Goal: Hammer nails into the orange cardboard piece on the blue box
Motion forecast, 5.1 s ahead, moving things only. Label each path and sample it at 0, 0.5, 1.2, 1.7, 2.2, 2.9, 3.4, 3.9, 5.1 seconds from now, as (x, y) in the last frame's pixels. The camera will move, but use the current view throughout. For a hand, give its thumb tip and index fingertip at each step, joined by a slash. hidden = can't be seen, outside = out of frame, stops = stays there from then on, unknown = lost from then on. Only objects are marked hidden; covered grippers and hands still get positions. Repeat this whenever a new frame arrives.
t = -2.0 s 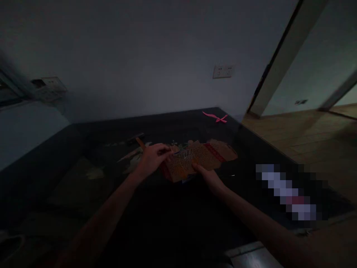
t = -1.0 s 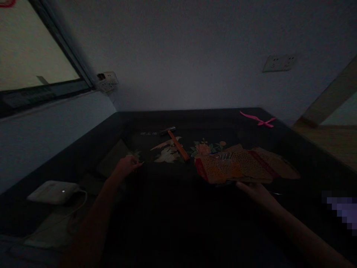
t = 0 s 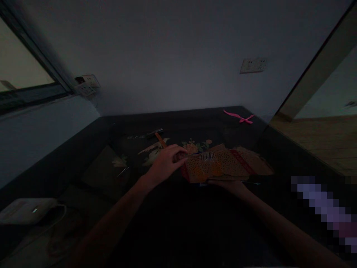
small metal nail: hidden (204, 159) (158, 153) (124, 169) hidden hidden hidden hidden hidden
left hand: (187, 159)/(188, 155) (203, 160)/(204, 161) (158, 154)/(159, 153) (122, 178)/(125, 177) unknown
right hand: (209, 182)/(209, 181) (208, 185)/(205, 178) (216, 189)/(208, 187) stops

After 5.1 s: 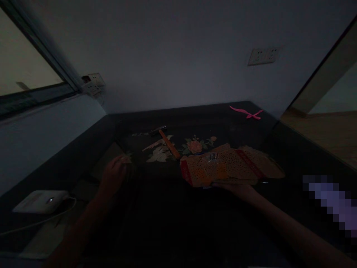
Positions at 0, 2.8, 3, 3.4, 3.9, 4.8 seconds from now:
small metal nail: hidden (216, 157) (216, 157) (216, 157) (217, 156) (125, 161)
left hand: (127, 166)/(130, 159) (115, 168)/(115, 166) (117, 163)/(118, 161) (195, 158)/(198, 153) (219, 157)/(219, 159) (121, 162)/(124, 160)

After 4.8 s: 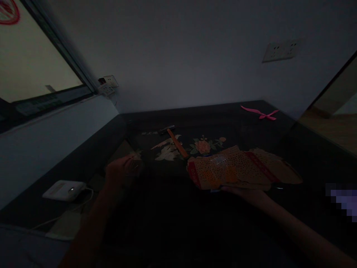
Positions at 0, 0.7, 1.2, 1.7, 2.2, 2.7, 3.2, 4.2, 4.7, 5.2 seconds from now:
orange cardboard piece: hidden (241, 168) (238, 170) (236, 168) (232, 165) (223, 152) (225, 162) (223, 165) stops
small metal nail: (136, 158) (137, 167) hidden hidden hidden hidden hidden hidden hidden hidden
left hand: (132, 159)/(135, 157) (131, 165)/(132, 163) (210, 186)/(209, 155) (227, 191)/(238, 153) (229, 186)/(235, 152) (226, 170)/(224, 141) (225, 185)/(228, 147) (219, 186)/(224, 151) stops

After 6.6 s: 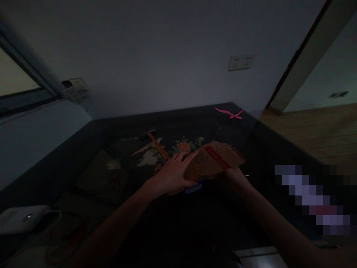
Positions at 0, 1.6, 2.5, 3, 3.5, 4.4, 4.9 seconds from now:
orange cardboard piece: (201, 162) (200, 161) (131, 137) (131, 135) (126, 138) stops
blue box: (193, 188) (189, 185) (130, 152) (129, 151) stops
left hand: (196, 184)/(199, 152) (193, 184)/(195, 152) (128, 150)/(132, 130) (125, 148)/(128, 128) (164, 165)/(166, 171) (183, 173)/(177, 180) (185, 180)/(176, 190)
right hand: (211, 159)/(211, 149) (217, 158)/(209, 162) (209, 162)/(205, 168) (207, 166)/(205, 169) (212, 170)/(212, 175) (209, 176)/(208, 181) (185, 196)/(187, 201)

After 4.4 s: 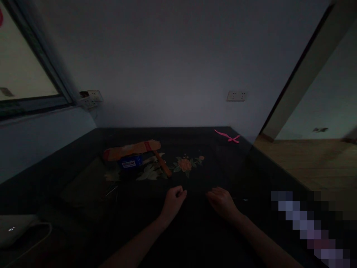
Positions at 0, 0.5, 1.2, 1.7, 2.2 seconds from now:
left hand: (185, 191)/(179, 197) (187, 198)/(177, 209) (188, 199)/(180, 208) (186, 186)/(184, 195) (187, 192)/(183, 202)
right hand: (210, 196)/(209, 202) (185, 216)/(187, 222) (188, 214)/(186, 219) (184, 203)/(187, 208) (180, 210)/(183, 212)

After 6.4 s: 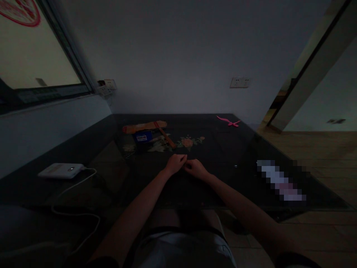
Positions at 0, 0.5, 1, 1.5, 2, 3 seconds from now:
left hand: (187, 156)/(184, 164) (187, 156)/(184, 164) (187, 156)/(184, 165) (168, 138)/(168, 137) (146, 138)/(147, 121) (148, 136)/(147, 123)

